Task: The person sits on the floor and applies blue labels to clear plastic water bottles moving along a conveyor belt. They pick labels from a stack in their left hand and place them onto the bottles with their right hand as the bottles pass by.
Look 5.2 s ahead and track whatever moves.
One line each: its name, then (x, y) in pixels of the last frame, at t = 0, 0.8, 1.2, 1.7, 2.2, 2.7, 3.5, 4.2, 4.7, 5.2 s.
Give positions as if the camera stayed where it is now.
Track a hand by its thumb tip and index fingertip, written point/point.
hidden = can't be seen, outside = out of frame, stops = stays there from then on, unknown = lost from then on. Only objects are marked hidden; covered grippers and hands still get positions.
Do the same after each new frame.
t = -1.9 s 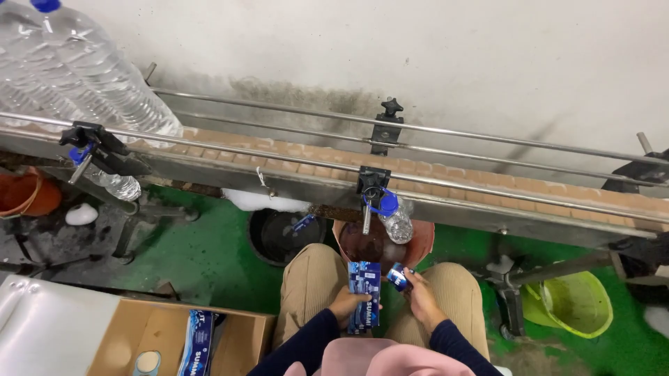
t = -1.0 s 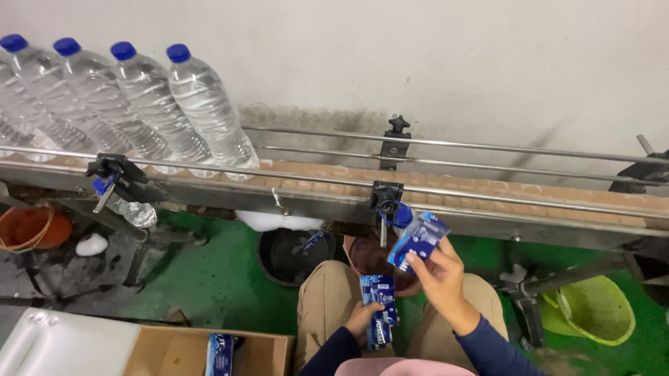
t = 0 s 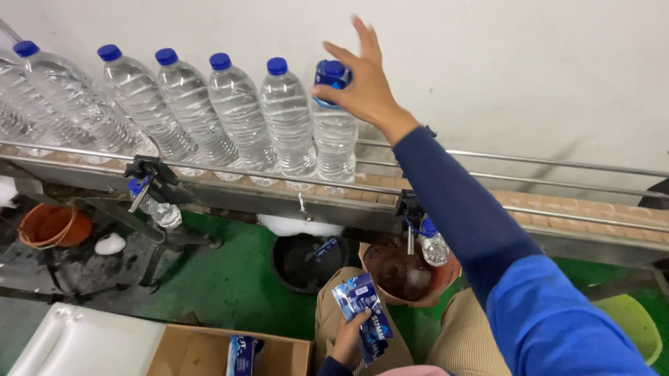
stack of blue labels: (363, 313) (381, 284) (397, 279) (372, 267) (415, 285) (409, 282) (433, 273) (456, 256) (476, 286) (462, 268)
blue sleeve label: (331, 81) (431, 109) (476, 119) outside stops
blue sleeve label: hidden hidden hidden (423, 255) (480, 69) (509, 120) (593, 127) outside stops
left hand: (369, 309)/(366, 305) (392, 279)/(387, 267) (409, 275)/(403, 260) (400, 259)/(390, 250) (420, 275)/(434, 265) (421, 276)/(411, 260) (446, 269)/(436, 252) (472, 248)/(472, 240) (489, 279)/(490, 271) (479, 266)/(468, 252)
right hand: (311, 92)/(323, 46) (393, 127)/(476, 72) (426, 127)/(518, 82) (406, 274)/(407, 244) (451, 82)/(460, 74) (465, 130)/(562, 96) (553, 128)/outside (552, 224)/(559, 228) (595, 107)/outside (564, 169)/outside

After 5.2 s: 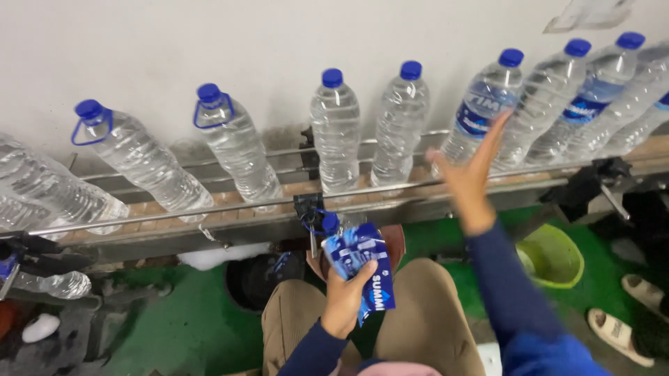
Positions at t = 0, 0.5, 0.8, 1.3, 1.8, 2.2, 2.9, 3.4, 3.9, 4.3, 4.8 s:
stack of blue labels: (361, 266) (359, 269) (368, 282) (360, 276) (363, 271) (346, 266) (371, 282) (352, 266) (354, 279) (353, 281) (337, 270)
blue sleeve label: hidden (428, 122) (414, 72) (477, 89) (632, 98) (632, 98) (632, 98) (632, 98) hidden hidden hidden
blue sleeve label: hidden hidden hidden hidden hidden (387, 235) (432, 94) (524, 115) stops
blue sleeve label: hidden hidden hidden hidden hidden hidden hidden hidden (364, 77) (358, 97) (408, 129)
left hand: (373, 261)/(366, 248) (363, 253)/(376, 248) (375, 272)/(386, 263) (375, 271)/(373, 261) (375, 265)/(363, 247) (362, 254)/(358, 253) (381, 275)/(384, 265) (366, 262)/(356, 248) (358, 273)/(371, 261) (362, 273)/(368, 264) (348, 263)/(324, 243)
right hand: (424, 152)/(509, 115) (423, 116)/(422, 121) (401, 93)/(418, 46) (453, 109)/(525, 41) (459, 144)/(538, 116) (417, 227)/(414, 231) (419, 109)/(474, 38) (392, 228)/(420, 173) (365, 86)/(370, 76) (362, 112)/(405, 42) (387, 177)/(438, 133)

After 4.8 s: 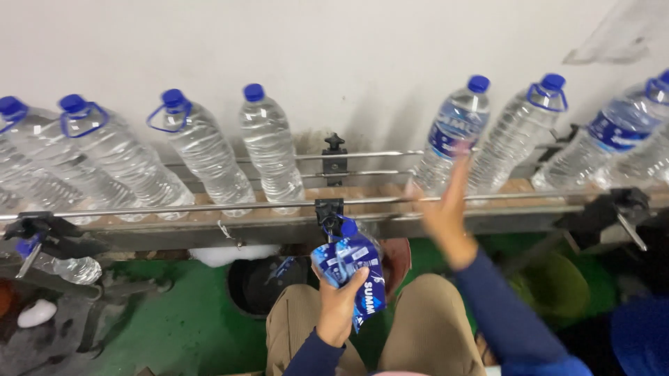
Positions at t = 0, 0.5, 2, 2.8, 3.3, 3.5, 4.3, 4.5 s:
stack of blue labels: (352, 274) (336, 285) (338, 283) (347, 285) (312, 275) (333, 277) (349, 281) (340, 279)
blue sleeve label: hidden (334, 111) (525, 138) (525, 138) (525, 138) (525, 138) (525, 138) hidden
blue sleeve label: hidden hidden (347, 121) (385, 138) (431, 136) stops
blue sleeve label: hidden hidden hidden hidden (328, 262) (285, 196) (401, 137) (509, 140)
left hand: (364, 267)/(340, 246) (338, 279)/(352, 265) (337, 269)/(354, 261) (360, 280)/(352, 264) (328, 258)/(323, 254) (332, 262)/(350, 258) (361, 276)/(356, 264) (355, 271)/(346, 255)
right hand: (409, 185)/(461, 146) (342, 107)/(337, 97) (351, 132)/(352, 134) (372, 151)/(428, 98) (377, 272)/(362, 268) (361, 165)/(361, 170) (391, 147)/(461, 108) (393, 171)/(470, 132)

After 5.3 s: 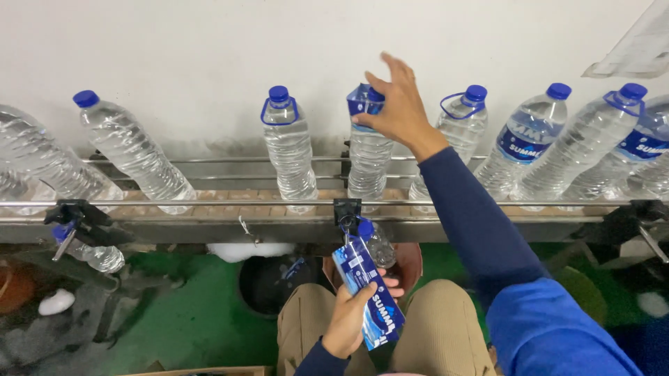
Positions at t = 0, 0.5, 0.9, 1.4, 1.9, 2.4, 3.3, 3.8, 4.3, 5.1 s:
stack of blue labels: (368, 292) (359, 281) (311, 277) (321, 300) (321, 299) (317, 290) (332, 302) (336, 291) (331, 284) (352, 292)
blue sleeve label: (366, 107) (416, 137) (432, 152) (432, 152) (432, 152) (432, 152) hidden hidden hidden hidden
blue sleeve label: hidden hidden (335, 271) (244, 101) (263, 118) (593, 137) stops
blue sleeve label: hidden hidden hidden hidden hidden hidden (301, 112) (368, 143) (413, 141) (413, 141)
blue sleeve label: hidden hidden hidden hidden hidden hidden hidden hidden (342, 224) (393, 133)
left hand: (375, 281)/(384, 272) (375, 275)/(372, 270) (334, 266)/(328, 259) (325, 293)/(334, 277) (329, 289)/(330, 281) (328, 279)/(319, 269) (335, 290)/(345, 279) (350, 285)/(342, 275) (337, 272)/(340, 264) (361, 284)/(361, 276)
right hand: (352, 121)/(366, 74) (398, 150)/(458, 111) (345, 272)/(343, 261) (256, 96)/(274, 102) (272, 135)/(304, 68) (314, 197)/(367, 140) (297, 129)/(288, 84) (358, 163)/(410, 112) (362, 213)/(357, 212) (368, 146)/(439, 106)

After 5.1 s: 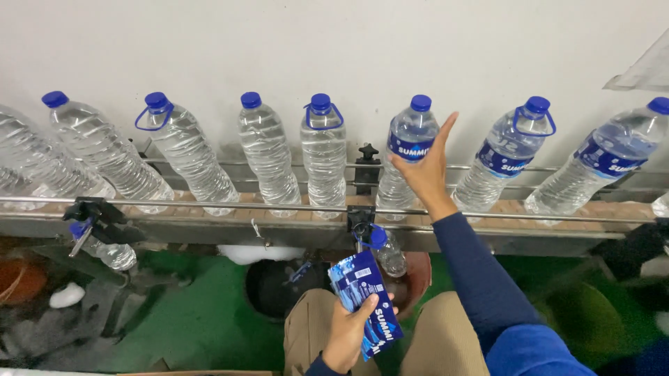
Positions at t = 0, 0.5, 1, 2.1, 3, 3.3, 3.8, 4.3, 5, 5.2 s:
stack of blue labels: (365, 301) (361, 292) (341, 284) (364, 295) (369, 306) (370, 303) (368, 303) (362, 296) (382, 311) (380, 311)
blue sleeve label: (412, 141) (456, 149) (643, 151) (643, 151) (643, 151) hidden hidden hidden hidden hidden
blue sleeve label: hidden hidden (392, 268) (463, 151) (552, 151) (552, 151) (552, 151) (552, 151) hidden hidden
blue sleeve label: hidden hidden hidden hidden (357, 109) (396, 121) (453, 133) (569, 152) stops
blue sleeve label: hidden hidden hidden hidden hidden hidden hidden (376, 274) (403, 105) (401, 115)
left hand: (375, 292)/(374, 284) (372, 284)/(365, 276) (357, 272)/(355, 266) (378, 289)/(363, 277) (372, 291)/(377, 280) (380, 293)/(378, 282) (382, 295)/(381, 289) (376, 284)/(372, 275) (383, 300)/(396, 290) (385, 299)/(381, 286)
right hand: (385, 153)/(459, 114) (431, 162)/(506, 130) (411, 275)/(401, 279) (421, 175)/(502, 144) (339, 123)/(359, 70) (379, 137)/(444, 86) (432, 143)/(497, 99) (380, 285)/(381, 228) (387, 101)/(409, 112) (378, 121)/(404, 70)

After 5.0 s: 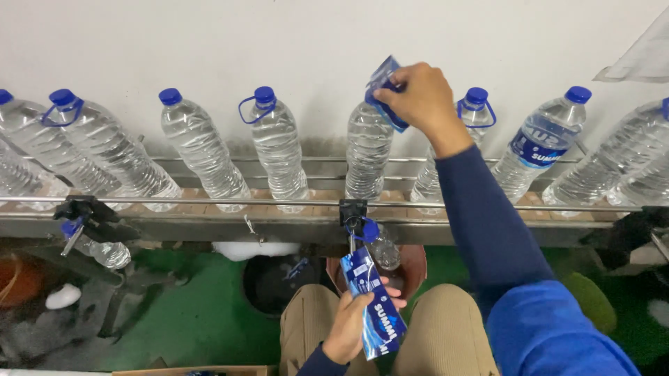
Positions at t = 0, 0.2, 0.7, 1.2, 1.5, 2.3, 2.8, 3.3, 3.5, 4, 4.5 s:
stack of blue labels: (373, 303) (371, 303) (365, 292) (372, 297) (369, 286) (386, 303) (374, 306) (354, 279) (344, 277) (384, 301) (374, 295)
blue sleeve label: (387, 94) (386, 104) (441, 126) (500, 121) (520, 139) outside outside outside outside outside hidden
blue sleeve label: hidden hidden hidden hidden hidden (422, 84) (470, 121) (543, 133) stops
blue sleeve label: hidden hidden hidden hidden hidden hidden hidden (369, 270) (390, 275) (408, 103) (452, 143)
left hand: (374, 292)/(387, 281) (375, 291)/(372, 278) (381, 288)/(370, 272) (380, 290)/(378, 280) (381, 286)/(373, 273) (391, 291)/(399, 286) (389, 295)/(370, 280) (376, 273)/(372, 274) (366, 271)/(356, 261) (389, 289)/(395, 282) (383, 292)/(377, 282)
right hand: (375, 92)/(398, 103) (367, 112)/(393, 60) (412, 140)/(497, 92) (473, 126)/(567, 78) (483, 159)/(576, 120) (404, 101)/(415, 80) (439, 140)/(522, 92) (384, 287)/(388, 250) (415, 298)/(405, 292) (394, 110)/(412, 72) (427, 151)/(507, 116)

